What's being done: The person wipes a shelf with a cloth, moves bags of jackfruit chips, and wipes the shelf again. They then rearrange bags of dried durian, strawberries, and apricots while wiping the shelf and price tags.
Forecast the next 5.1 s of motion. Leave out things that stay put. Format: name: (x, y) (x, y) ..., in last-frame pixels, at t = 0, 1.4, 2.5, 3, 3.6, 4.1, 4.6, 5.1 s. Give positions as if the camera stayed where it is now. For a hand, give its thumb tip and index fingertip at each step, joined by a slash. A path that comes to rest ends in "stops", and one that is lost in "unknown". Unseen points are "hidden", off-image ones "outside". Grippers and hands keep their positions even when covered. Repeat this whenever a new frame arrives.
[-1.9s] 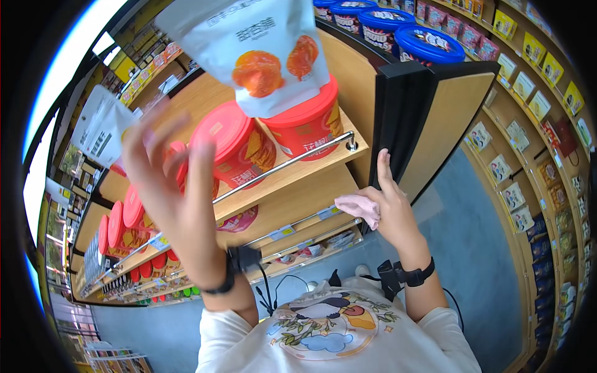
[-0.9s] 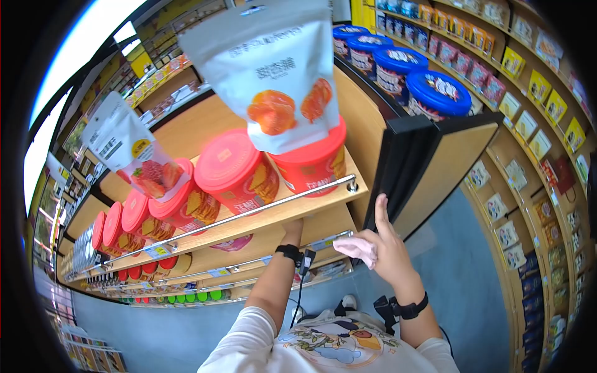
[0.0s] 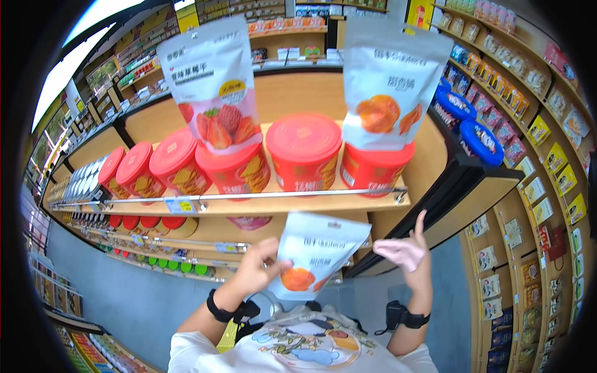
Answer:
pink cloth: (400, 252) (408, 294) (414, 304) (422, 301) (424, 300) (454, 280) (456, 254) (408, 277)
white dried apricot bag: (390, 86) (390, 86) (390, 86) (390, 86) (390, 84) (405, 183) (383, 243) (369, 250)
white dried apricot bag: (315, 255) (319, 266) (213, 102) (305, 75) (313, 90) stops
left hand: (292, 263)/(290, 256) (280, 252)/(285, 249) (186, 155)/(176, 170) (295, 95)/(286, 98) (374, 96)/(343, 73) (365, 155)/(365, 157) (355, 231)/(354, 227) (348, 247)/(344, 241)
right hand: (395, 249)/(388, 238) (408, 303)/(404, 288) (411, 311)/(404, 299) (417, 309)/(411, 297) (422, 308)/(414, 298) (453, 277)/(459, 266) (438, 246)/(447, 221) (392, 275)/(404, 249)

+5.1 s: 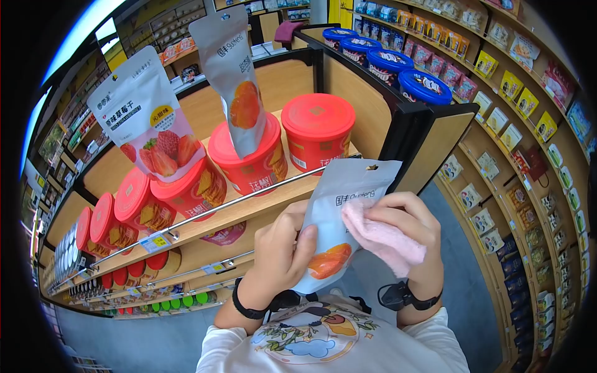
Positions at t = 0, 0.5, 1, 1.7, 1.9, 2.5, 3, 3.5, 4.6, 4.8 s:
pink cloth: (384, 239) (422, 257) (415, 244) (359, 222) (351, 223) (340, 234) (308, 250) (274, 268) (249, 270) (245, 267)
white dried apricot bag: (338, 224) (267, 122) (324, 64) (328, 74) stops
magenta cartoon snack bag: (224, 234) (224, 234) (224, 234) (224, 234) (224, 234) (225, 235) (238, 252) (61, 222) (125, 160) (125, 160)
magenta cartoon snack bag: hidden hidden hidden hidden hidden hidden hidden hidden (125, 270) (141, 267)
left hand: (313, 228)/(307, 224) (244, 170)/(240, 157) (310, 65)/(297, 63) (198, 262)/(195, 263) (230, 255)/(225, 251) (219, 236)/(215, 233) (217, 258)/(217, 256) (50, 240)/(47, 235) (71, 199)/(56, 186) (128, 282)/(129, 267)
right hand: (368, 241)/(370, 212) (415, 268)/(405, 248) (404, 249)/(396, 236) (356, 226)/(352, 211) (345, 223)/(354, 192) (332, 238)/(335, 219) (301, 252)/(297, 243) (263, 272)/(259, 263) (239, 271)/(240, 264) (242, 272)/(239, 265)

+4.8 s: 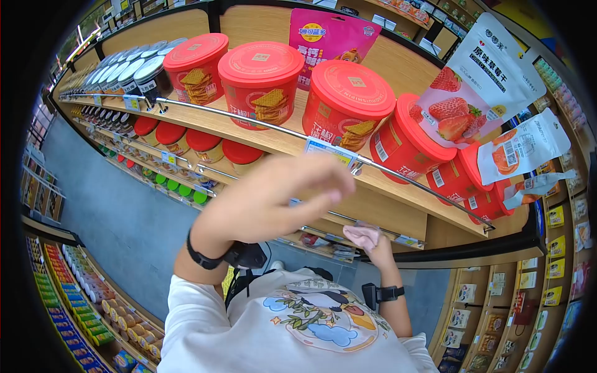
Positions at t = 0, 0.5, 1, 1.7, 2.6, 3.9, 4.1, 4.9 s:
pink cloth: (362, 237) (350, 235) (340, 233) (341, 235) (342, 236) (403, 274) (415, 273) (384, 252)
magenta cartoon snack bag: (312, 176) (313, 183) (314, 187) outside (268, 22) stops
dried strawberry bag: hidden hidden hidden hidden hidden (373, 211) (376, 232) (388, 245)
left hand: (337, 201)/(348, 181) (298, 147)/(296, 138) (295, 171)/(296, 165) outside outside (355, 172)/(352, 169) (375, 205)/(375, 206) (376, 255)/(377, 252)

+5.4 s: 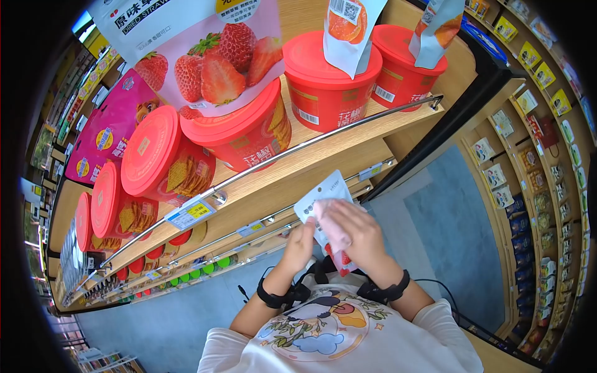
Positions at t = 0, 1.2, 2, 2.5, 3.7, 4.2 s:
pink cloth: (332, 227) (381, 221) (350, 242) (336, 238) (337, 236) (284, 258)
dried strawberry bag: (328, 216) (312, 255) (303, 239) (45, 214) (105, 129) (105, 129)
left hand: (311, 220)/(322, 224) (303, 215)/(306, 212) (261, 263)/(263, 260) unknown
right hand: (336, 230)/(331, 211) (373, 226)/(367, 212) (360, 243)/(347, 234) (339, 244)/(331, 235) (333, 240)/(330, 232) (280, 263)/(279, 254)

